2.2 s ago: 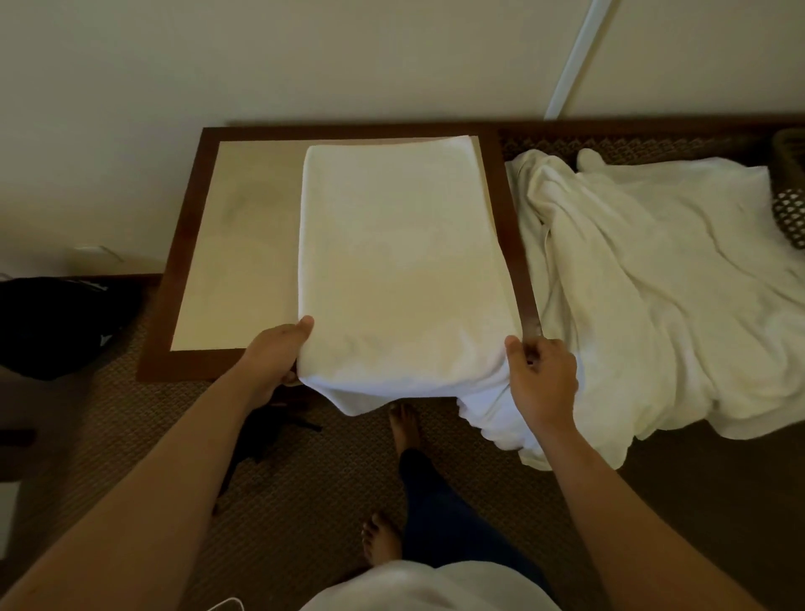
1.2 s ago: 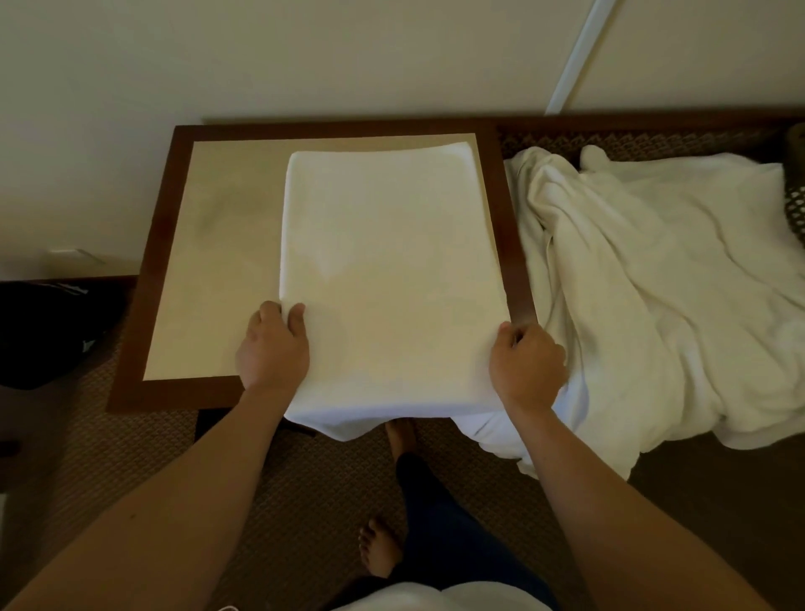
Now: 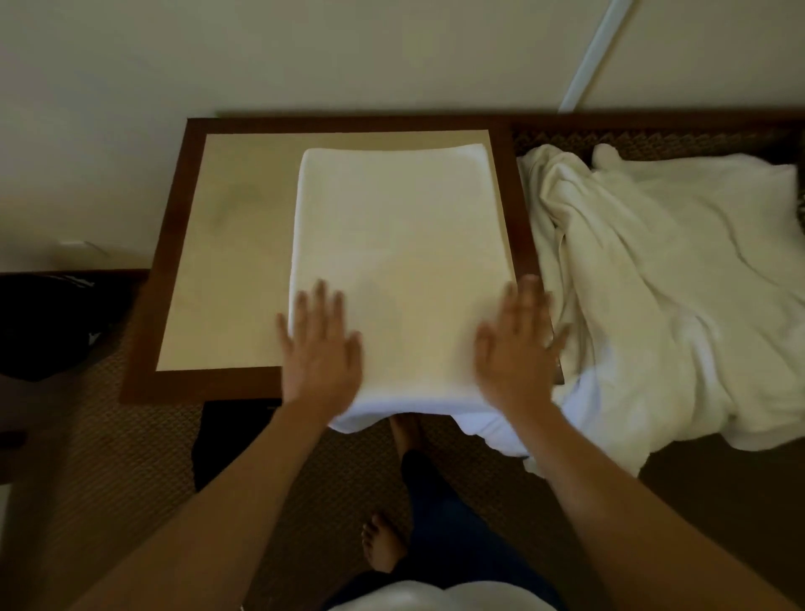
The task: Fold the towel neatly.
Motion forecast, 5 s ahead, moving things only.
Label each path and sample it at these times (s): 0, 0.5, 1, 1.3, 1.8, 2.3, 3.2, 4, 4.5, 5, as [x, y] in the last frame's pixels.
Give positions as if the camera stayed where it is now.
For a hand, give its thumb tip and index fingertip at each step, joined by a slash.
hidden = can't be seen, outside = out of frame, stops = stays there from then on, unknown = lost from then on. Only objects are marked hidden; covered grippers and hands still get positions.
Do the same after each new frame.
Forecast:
white towel with gold hotel lettering: [402, 280] [402, 280] [402, 280] [404, 280] [398, 246] [394, 268] [397, 282] [399, 283] [403, 319] [399, 304]
left hand: [351, 329]/[332, 289] [323, 366]/[299, 322] [342, 272]/[312, 244] [354, 200]/[327, 175] [347, 132]/[322, 114] [304, 149]/[299, 138] [284, 410]/[291, 399] [306, 411]/[312, 406] [299, 479]/[285, 458] [256, 452]/[277, 422]
right hand: [483, 324]/[509, 288] [486, 351]/[512, 315] [479, 261]/[508, 228] [459, 198]/[476, 169] [439, 126]/[455, 112] [476, 142]/[479, 134] [510, 397]/[518, 401] [510, 402]/[505, 400] [527, 454]/[536, 414] [570, 456]/[539, 416]

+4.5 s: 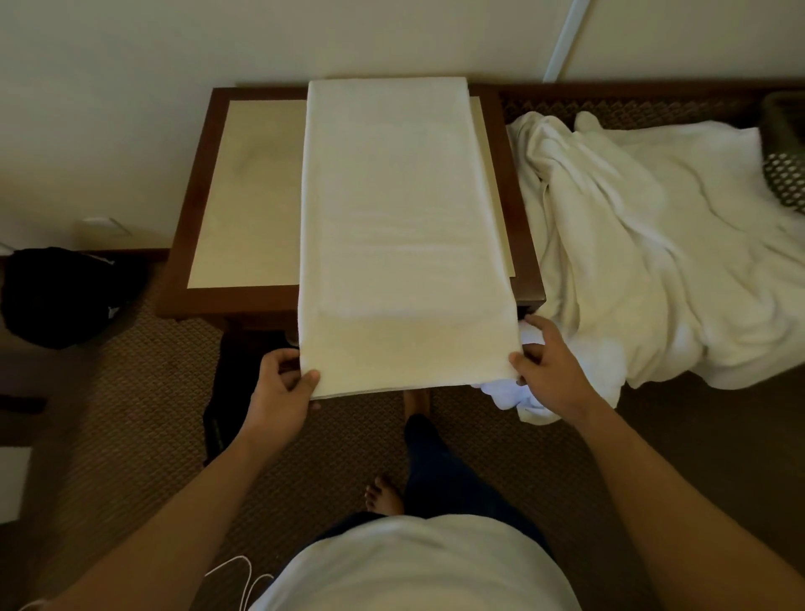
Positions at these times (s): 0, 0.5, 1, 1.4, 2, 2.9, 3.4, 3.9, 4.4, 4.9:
white towel with gold hotel lettering: [402, 239] [399, 211] [393, 172] [393, 169] [395, 167] [395, 167] [395, 167] [397, 170] [395, 194] [397, 189]
left hand: [312, 369]/[300, 353] [277, 330]/[295, 307] [296, 147]/[297, 161] [305, 142]/[302, 151] [310, 166]/[291, 161] [374, 205]/[367, 187] [316, 248]/[314, 219] [295, 222]/[294, 205] [256, 135]/[252, 141] [328, 119]/[312, 114]
right hand: [513, 354]/[520, 321] [546, 331]/[518, 299] [486, 130]/[482, 152] [472, 139]/[477, 146] [472, 146]/[489, 144] [418, 197]/[423, 169] [479, 244]/[482, 209] [505, 225]/[498, 216] [525, 144]/[523, 128] [453, 94]/[466, 87]

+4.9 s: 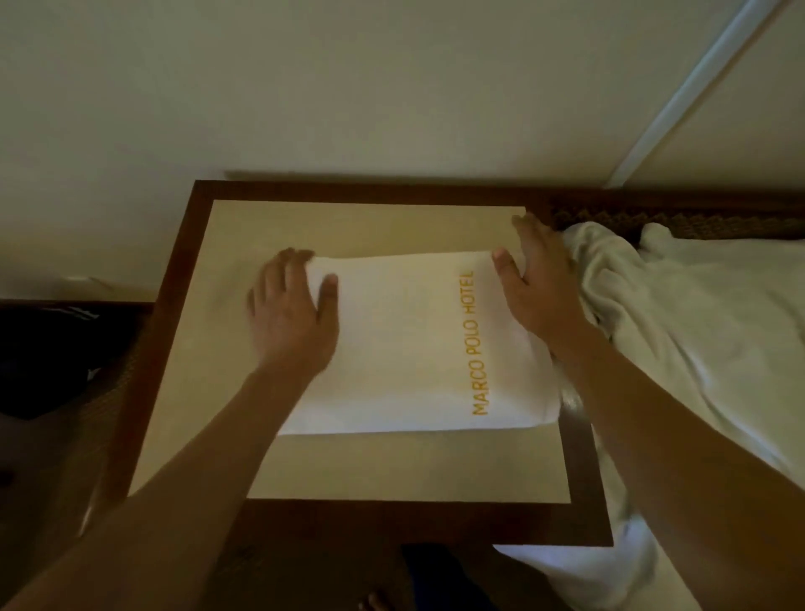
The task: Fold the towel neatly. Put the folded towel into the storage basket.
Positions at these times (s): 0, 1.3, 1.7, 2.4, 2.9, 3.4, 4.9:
white towel with gold hotel lettering: [415, 343] [382, 403] [388, 413] [388, 413] [393, 392] [385, 408] outside
left hand: [329, 278]/[309, 259] [327, 427]/[285, 401] [361, 461]/[346, 407] [356, 355]/[330, 315] [339, 388]/[312, 386] [335, 383]/[309, 374] outside
right hand: [499, 244]/[514, 220] [434, 415]/[458, 365] [405, 459]/[423, 396] [419, 343]/[436, 297] [432, 375]/[473, 376] [425, 391]/[437, 394] outside

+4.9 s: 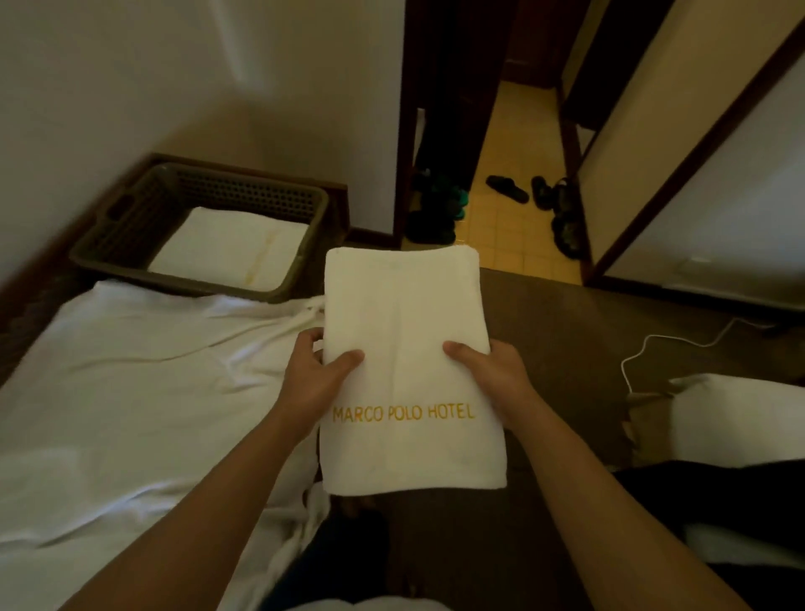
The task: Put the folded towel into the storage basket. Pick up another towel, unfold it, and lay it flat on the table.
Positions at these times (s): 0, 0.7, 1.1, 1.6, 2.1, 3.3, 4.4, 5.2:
white towel with gold hotel lettering: [407, 368] [305, 191] [234, 205] [236, 235] [234, 238] [234, 227] [219, 241] [219, 241]
loose white towel: hidden hidden hidden hidden hidden hidden [176, 387] [149, 417]
left hand: [361, 349]/[331, 330] [268, 195]/[242, 197] [199, 219]/[177, 240] [211, 251]/[197, 272] [205, 250]/[197, 270] [229, 236]/[219, 261] [122, 406]/[114, 404] [17, 426]/outside
right hand: [445, 347]/[452, 348] [322, 163]/[328, 165] [231, 175]/[235, 180] [237, 208]/[237, 213] [233, 208]/[241, 218] [279, 217]/[273, 202] [162, 364]/[148, 364] [100, 383]/[75, 365]

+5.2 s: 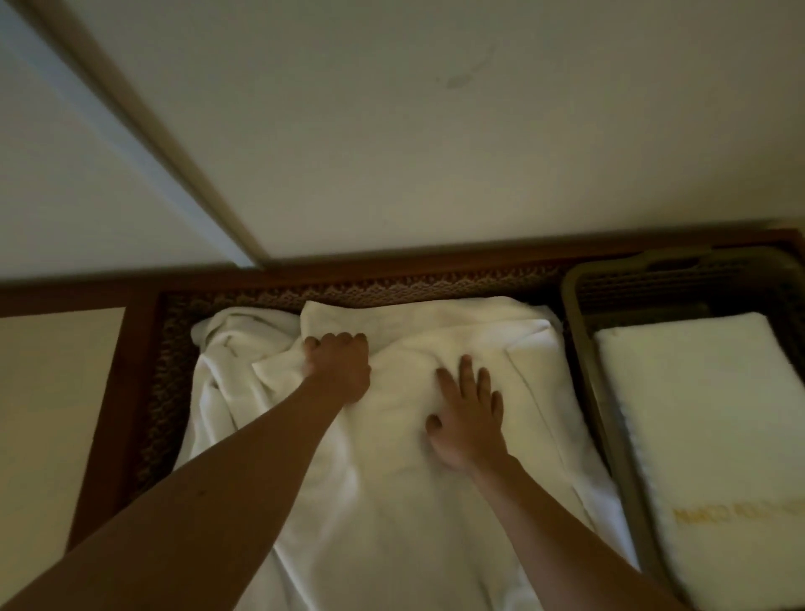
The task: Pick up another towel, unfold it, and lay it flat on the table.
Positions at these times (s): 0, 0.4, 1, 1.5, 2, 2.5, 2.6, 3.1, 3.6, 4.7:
loose white towel: [415, 479] outside outside outside outside outside outside outside outside outside
left hand: [366, 361]/[357, 342] [368, 483]/[366, 475] outside outside outside outside outside outside unknown
right hand: [432, 412]/[442, 363] [392, 475]/[380, 409] outside outside outside outside outside outside outside outside

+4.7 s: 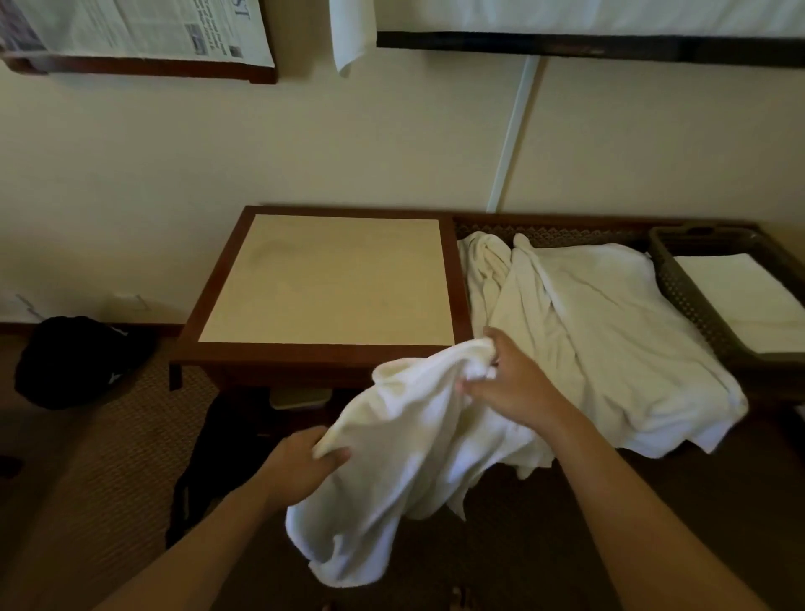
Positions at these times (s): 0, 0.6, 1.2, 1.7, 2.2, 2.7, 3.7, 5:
loose white towel: [396, 447] [394, 473] [381, 473] [375, 447] [385, 471] [391, 488] [392, 479] [403, 469]
left hand: [352, 450]/[346, 451] [326, 436]/[314, 455] [370, 391]/[377, 383] [351, 392]/[345, 370] [368, 395]/[382, 385] [408, 408]/[411, 399] [395, 404]/[392, 402] [404, 405]/[401, 410]
right hand: [457, 380]/[473, 334] [443, 398]/[436, 386] [412, 401]/[407, 384] [400, 408]/[400, 381] [403, 400]/[400, 378] [415, 396]/[410, 376] [397, 405]/[400, 376] [409, 371]/[390, 359]

